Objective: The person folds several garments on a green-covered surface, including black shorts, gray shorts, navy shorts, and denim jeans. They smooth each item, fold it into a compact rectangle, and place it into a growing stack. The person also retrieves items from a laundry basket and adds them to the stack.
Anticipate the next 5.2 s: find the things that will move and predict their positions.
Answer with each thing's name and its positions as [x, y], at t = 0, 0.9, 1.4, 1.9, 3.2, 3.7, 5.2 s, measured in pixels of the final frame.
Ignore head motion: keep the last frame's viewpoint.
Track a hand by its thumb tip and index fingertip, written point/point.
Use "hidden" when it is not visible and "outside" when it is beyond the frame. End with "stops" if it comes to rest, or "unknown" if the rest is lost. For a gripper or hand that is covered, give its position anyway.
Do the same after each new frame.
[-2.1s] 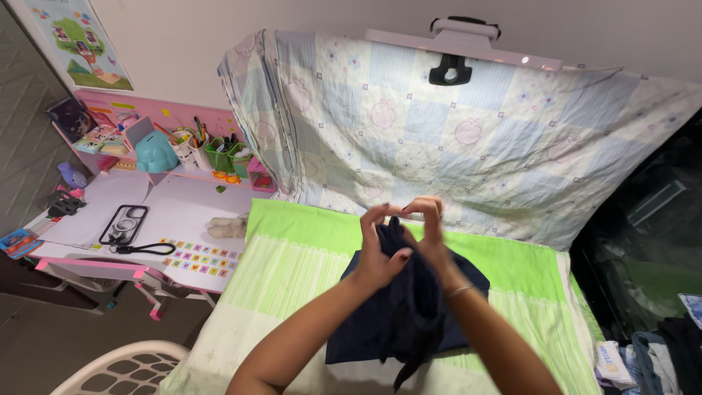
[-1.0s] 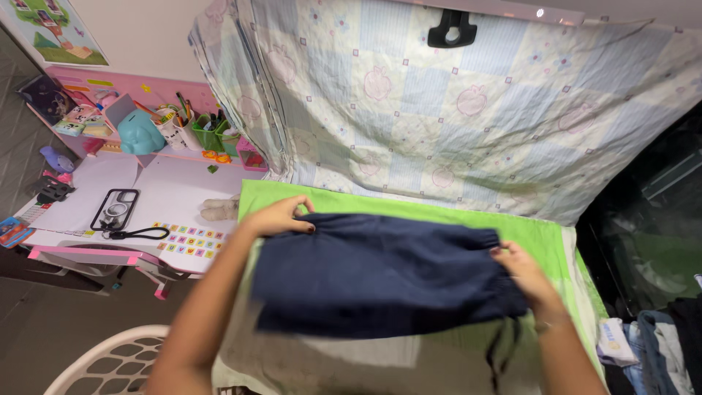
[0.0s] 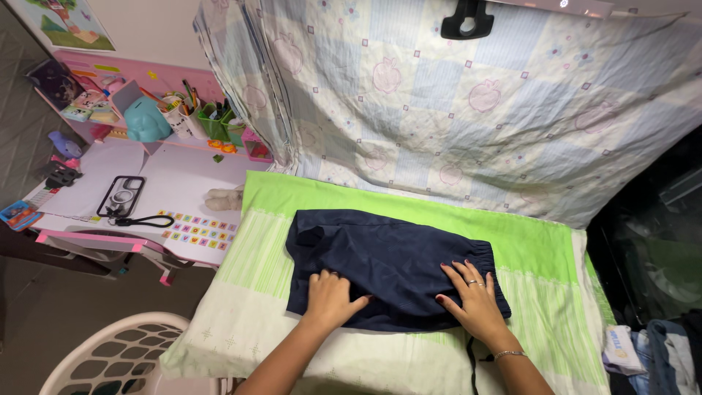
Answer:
navy drawstring shorts: [393, 270] [400, 269] [400, 270] [395, 284] [401, 288] [400, 287] [398, 298]
left hand: [370, 301]/[345, 290] [360, 294]/[348, 263] [388, 308]/[371, 286] [358, 329]/[353, 320] [322, 252]/[320, 237] [332, 238]/[330, 219] [386, 217]/[403, 221]
right hand: [438, 298]/[444, 267] [403, 325]/[401, 283] [401, 318]/[398, 277] [401, 348]/[389, 294] [384, 305]/[380, 274] [328, 329]/[310, 300] [414, 270]/[413, 261]

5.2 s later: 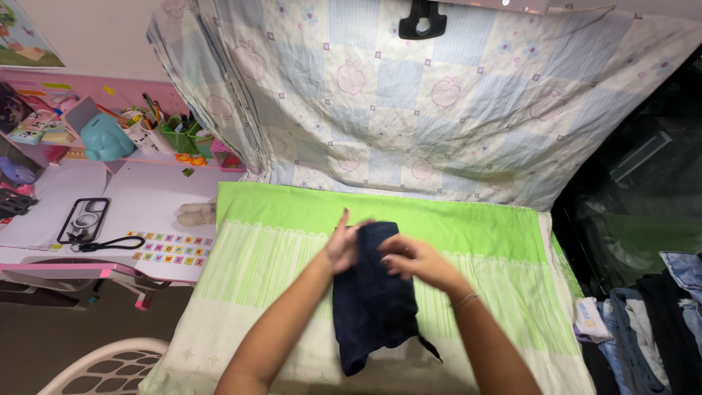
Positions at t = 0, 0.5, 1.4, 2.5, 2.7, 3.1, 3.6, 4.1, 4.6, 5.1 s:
navy drawstring shorts: [375, 294] [360, 297] outside outside outside [612, 279] [358, 262] [350, 258] [376, 260] [396, 274]
medium gray shorts: hidden hidden outside outside outside outside [410, 298] [382, 304] stops
left hand: [357, 217]/[375, 219] [352, 255]/[339, 234] outside/[562, 348] outside outside [477, 243]/[522, 252] [303, 255]/[307, 241] [349, 271]/[343, 230] [421, 300]/[429, 260] outside/[625, 377]
right hand: [388, 265]/[386, 256] [360, 281]/[358, 252] outside outside outside [601, 318]/[608, 280] [353, 289]/[347, 261] [363, 271]/[378, 228] [482, 304]/[512, 276] outside

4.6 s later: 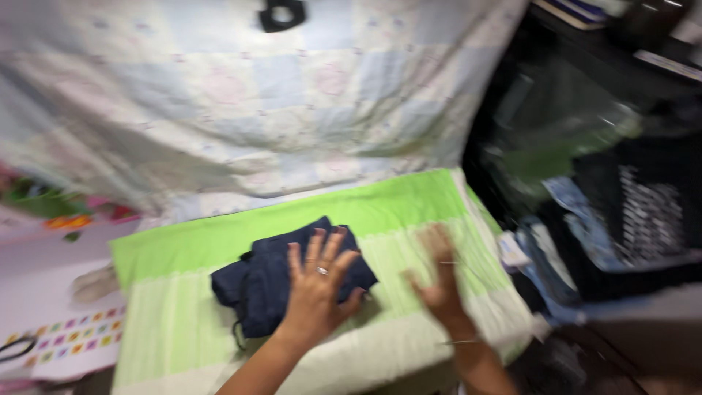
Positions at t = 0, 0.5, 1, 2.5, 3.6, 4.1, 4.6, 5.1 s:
navy drawstring shorts: [291, 276] [347, 260] stops
black shorts with white patterned panel: [642, 203] [659, 195] [680, 232] [283, 275] [255, 279] stops
small folded black garment: hidden hidden hidden hidden [684, 198] [447, 234] [415, 248] [425, 251]
light blue denim shorts: [587, 225] [587, 225] [587, 225] [587, 225] [587, 225] [587, 225] [587, 225] [664, 226]
left hand: [356, 292]/[349, 252] [518, 316]/[529, 289] [541, 230]/[579, 247] [295, 286]/[278, 247] [542, 279]/[548, 258] [411, 223]/[400, 196] [399, 254]/[401, 229] [551, 270]/[559, 259]
right hand: [410, 272]/[425, 237] [647, 254]/[659, 197] [659, 265]/[669, 219] [297, 272]/[293, 224] [646, 227]/[642, 181] [432, 254]/[422, 229] [421, 269]/[426, 235] [641, 271]/[651, 231]

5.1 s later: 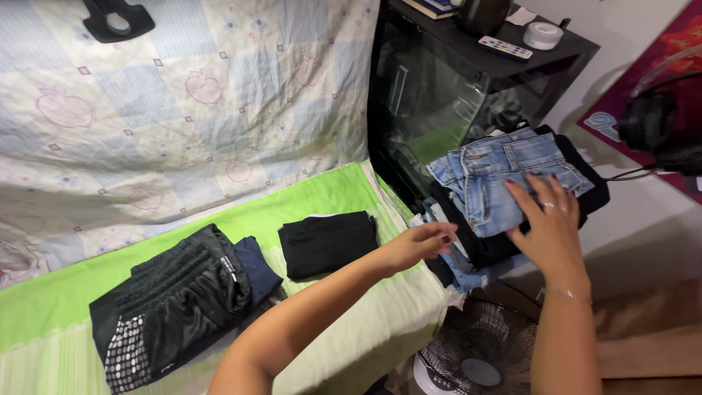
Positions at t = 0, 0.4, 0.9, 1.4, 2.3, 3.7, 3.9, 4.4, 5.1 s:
small folded black garment: [328, 244] [328, 244] [328, 244] [328, 244] [328, 244] [340, 251] [338, 248] [341, 211] [335, 209]
light blue denim shorts: [510, 181] [482, 201] [191, 276] [169, 304] [176, 299] stops
black crew-neck T-shirt: [570, 187] [570, 187] [570, 187] [570, 187] [520, 185] [358, 327] [358, 327] [358, 327] [366, 293]
left hand: [444, 239]/[454, 227] [427, 197]/[457, 198] [172, 284]/[212, 261] [147, 326]/[99, 306] [398, 278]/[399, 244] [320, 341]/[298, 301] [336, 272]/[313, 233] [317, 218]/[304, 189] [354, 278]/[344, 263]
right hand: [511, 224]/[511, 187] [476, 224]/[465, 199] [278, 246]/[271, 200] [225, 277]/[220, 228] [485, 248]/[481, 207] [359, 236]/[378, 206] [359, 242]/[379, 210] [356, 204]/[368, 184] [401, 254]/[399, 239]

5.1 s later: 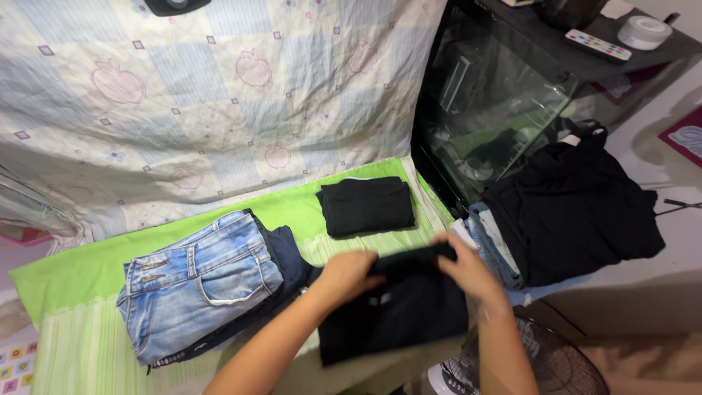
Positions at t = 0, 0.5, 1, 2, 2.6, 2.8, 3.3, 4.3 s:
black crew-neck T-shirt: [393, 305] [394, 279] stops
loosely folded black garment: [570, 211] [570, 211] [580, 201] [579, 218] [410, 301] [375, 318] outside [111, 353]
left hand: [380, 284]/[370, 267] [392, 278]/[386, 243] [498, 237]/[505, 242] [548, 218]/[537, 195] [354, 329]/[355, 292] [319, 348]/[310, 316] outside [65, 342]/outside
right hand: [433, 264]/[432, 248] [429, 257]/[428, 233] [566, 253]/[566, 221] [606, 298]/[576, 282] [497, 262]/[453, 260] [414, 287]/[408, 264] [248, 380]/[245, 327] [182, 290]/[168, 255]

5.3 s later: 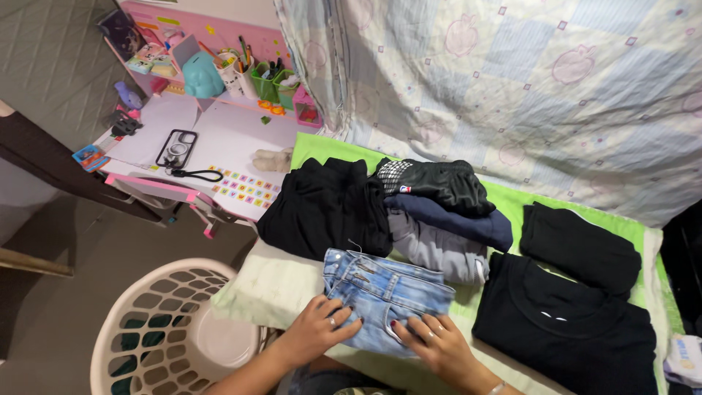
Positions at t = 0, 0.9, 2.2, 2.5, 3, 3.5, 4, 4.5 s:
navy drawstring shorts: [452, 222] [452, 222] [452, 222] [495, 232] [495, 232] [495, 232] [495, 232] hidden
medium gray shorts: [437, 250] [437, 250] [453, 229] [492, 248] [492, 248] [492, 248] [492, 248] hidden
black shorts with white patterned panel: [433, 184] [433, 184] [462, 176] [475, 182] [518, 193] stops
light blue denim shorts: [384, 298] [314, 203] [344, 200] stops
light gray shorts: outside outside outside outside outside outside outside [499, 206]
left hand: [346, 333]/[363, 317] [298, 246]/[309, 202] [460, 202]/[468, 171] [482, 217]/[495, 173] outside outside [668, 330]/outside [475, 168]/[505, 160]
right hand: [414, 339]/[393, 317] [361, 264]/[347, 229] [467, 213]/[481, 179] [495, 254]/[519, 211] outside outside outside [577, 222]/[571, 185]

